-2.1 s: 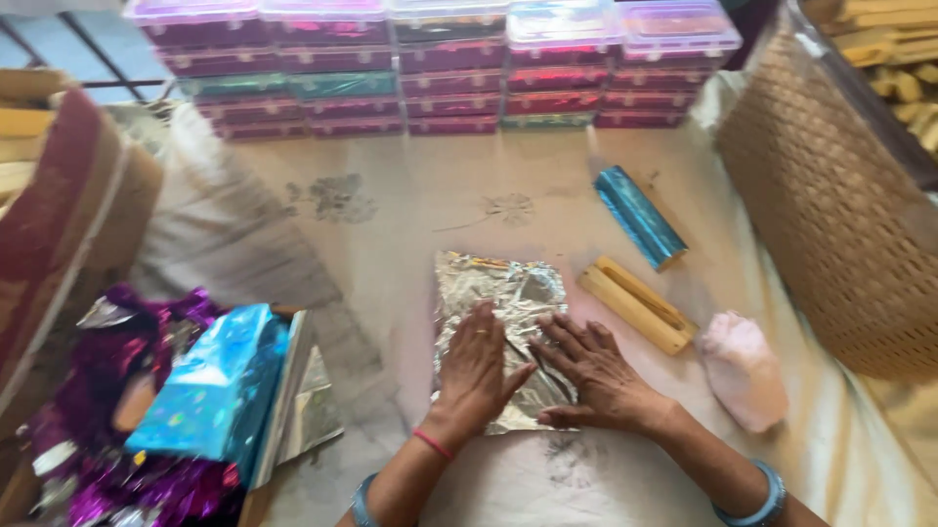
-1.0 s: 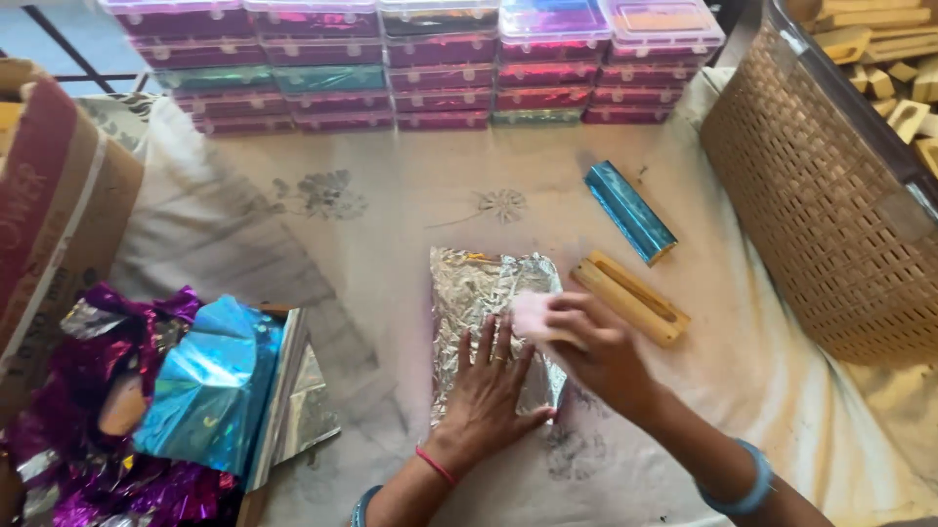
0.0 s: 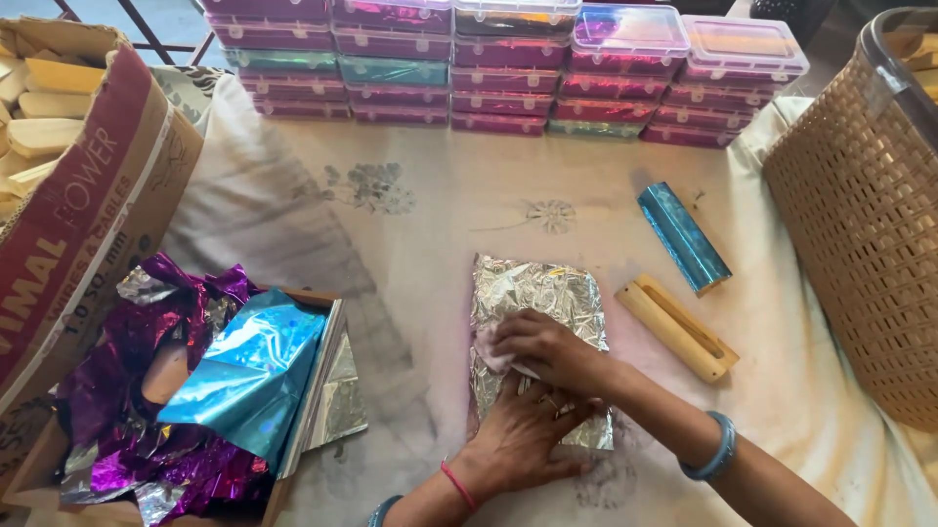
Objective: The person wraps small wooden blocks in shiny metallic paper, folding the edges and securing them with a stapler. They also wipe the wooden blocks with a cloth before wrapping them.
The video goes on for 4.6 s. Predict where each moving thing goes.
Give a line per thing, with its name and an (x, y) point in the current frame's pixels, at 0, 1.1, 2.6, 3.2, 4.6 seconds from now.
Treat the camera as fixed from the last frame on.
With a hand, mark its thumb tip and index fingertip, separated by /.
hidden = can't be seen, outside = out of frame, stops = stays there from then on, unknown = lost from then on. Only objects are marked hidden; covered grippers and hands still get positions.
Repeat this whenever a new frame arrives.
silver and magenta foil sheet: (539, 348) (543, 349) (535, 354) (542, 344) (539, 323)
pale pink cloth: (492, 348) (576, 261) (496, 298) hidden (705, 457)
left hand: (590, 471)/(596, 406) (592, 475)/(596, 399) (586, 428)/(565, 342) (536, 295)/(538, 291) (557, 364)/(549, 298)
right hand: (510, 360)/(497, 350) (572, 273)/(572, 256) (498, 312)/(490, 285) (501, 394)/(484, 372) (572, 285)/(576, 271)

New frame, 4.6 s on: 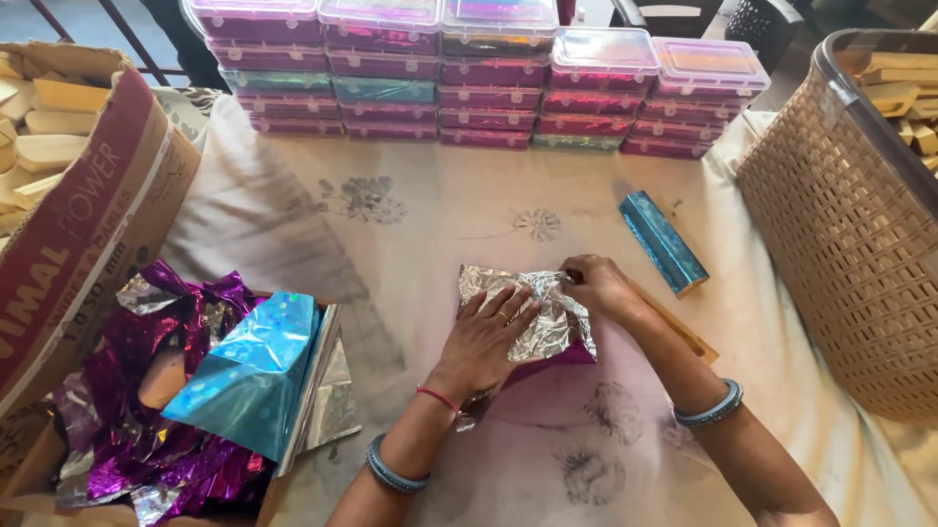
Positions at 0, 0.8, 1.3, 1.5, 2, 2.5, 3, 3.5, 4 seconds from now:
silver and magenta foil sheet: (528, 325) (527, 328) (527, 327) (529, 332) (527, 330) (526, 331) (528, 331) (520, 329) (530, 345)
left hand: (545, 364)/(537, 301) (547, 365)/(543, 307) (546, 362)/(545, 307) (541, 359)/(546, 306) (519, 337)/(535, 303) (521, 333)/(544, 306) (511, 333)/(545, 307) (532, 355)/(544, 307) (549, 371)/(537, 310)
right hand: (560, 289)/(563, 275) (567, 277)/(569, 270) (541, 284)/(541, 278) (541, 281)/(541, 273) (514, 273)/(516, 274) (525, 282)/(520, 275) (566, 276)/(562, 272) (537, 353)/(532, 323) (581, 425)/(565, 390)

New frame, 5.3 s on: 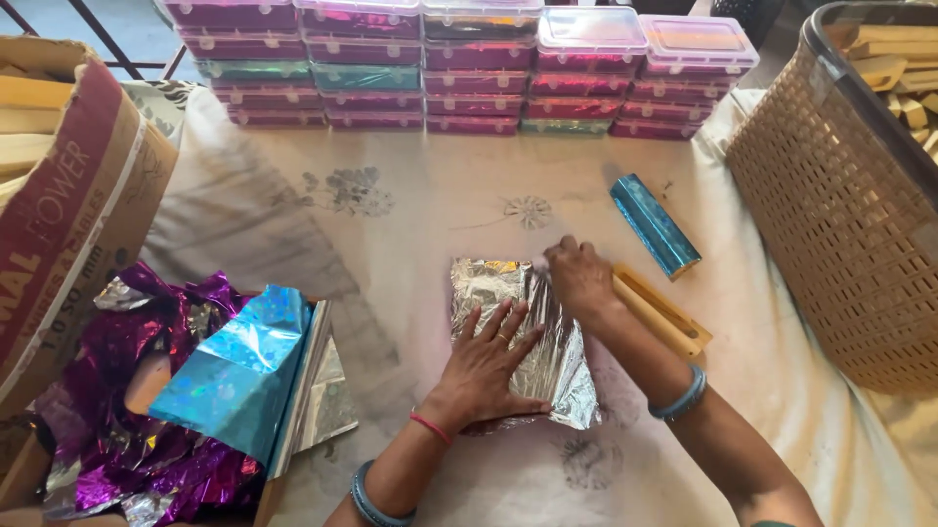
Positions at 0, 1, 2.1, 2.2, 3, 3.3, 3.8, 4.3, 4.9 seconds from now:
pale pink cloth: (542, 266) (461, 263) (491, 411) (516, 428) (708, 413) (782, 408) stops
left hand: (548, 408)/(538, 323) (545, 404)/(534, 322) (517, 313)/(495, 279) (534, 334)/(507, 282) (548, 364)/(531, 305) stops
right hand: (547, 268)/(551, 256) (480, 279)/(472, 255) (511, 430)/(485, 415) (531, 445)/(507, 436) (691, 339)/(694, 323) (643, 326)/(653, 308) (653, 322)/(656, 303) (677, 292)/(673, 285) (656, 306)/(662, 279)

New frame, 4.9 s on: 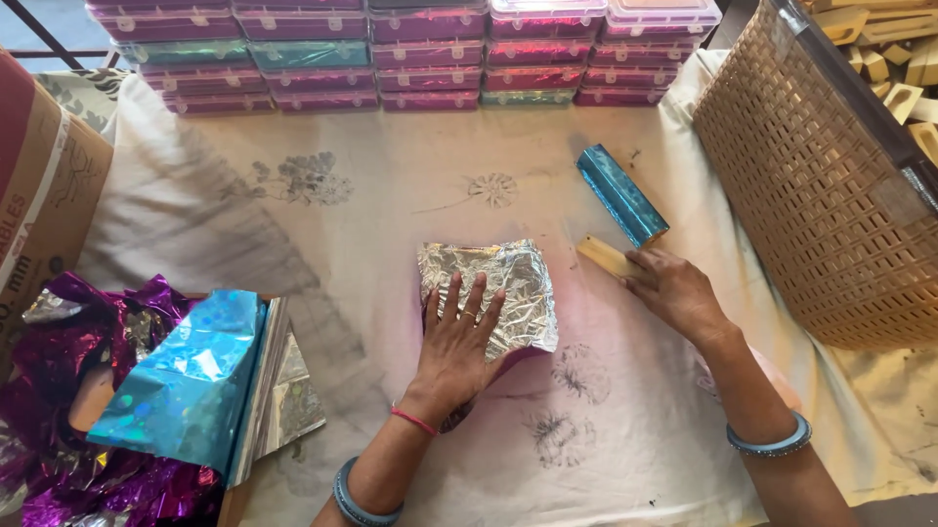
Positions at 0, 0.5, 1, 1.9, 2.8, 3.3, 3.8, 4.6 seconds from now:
silver and magenta foil sheet: (488, 310) (486, 311) (486, 314) (484, 320) (474, 321) (480, 316) (481, 334) (479, 339)
slotted bare wooden block: (623, 271) (621, 270) (554, 257) (476, 268) (482, 278) (491, 280) (489, 280) (482, 285)
left hand: (520, 351)/(499, 289) (508, 350)/(499, 291) (520, 361)/(495, 289) (515, 367)/(486, 305) (461, 291)/(462, 259) (457, 289)/(467, 263) (448, 293)/(467, 263) (445, 299)/(453, 253)
right hand: (625, 281)/(629, 253) (622, 285)/(626, 255) (563, 282)/(567, 248) (490, 283)/(476, 253) (483, 291)/(471, 257) (524, 250)/(524, 229) (524, 271)/(522, 266) (528, 295)/(524, 287)

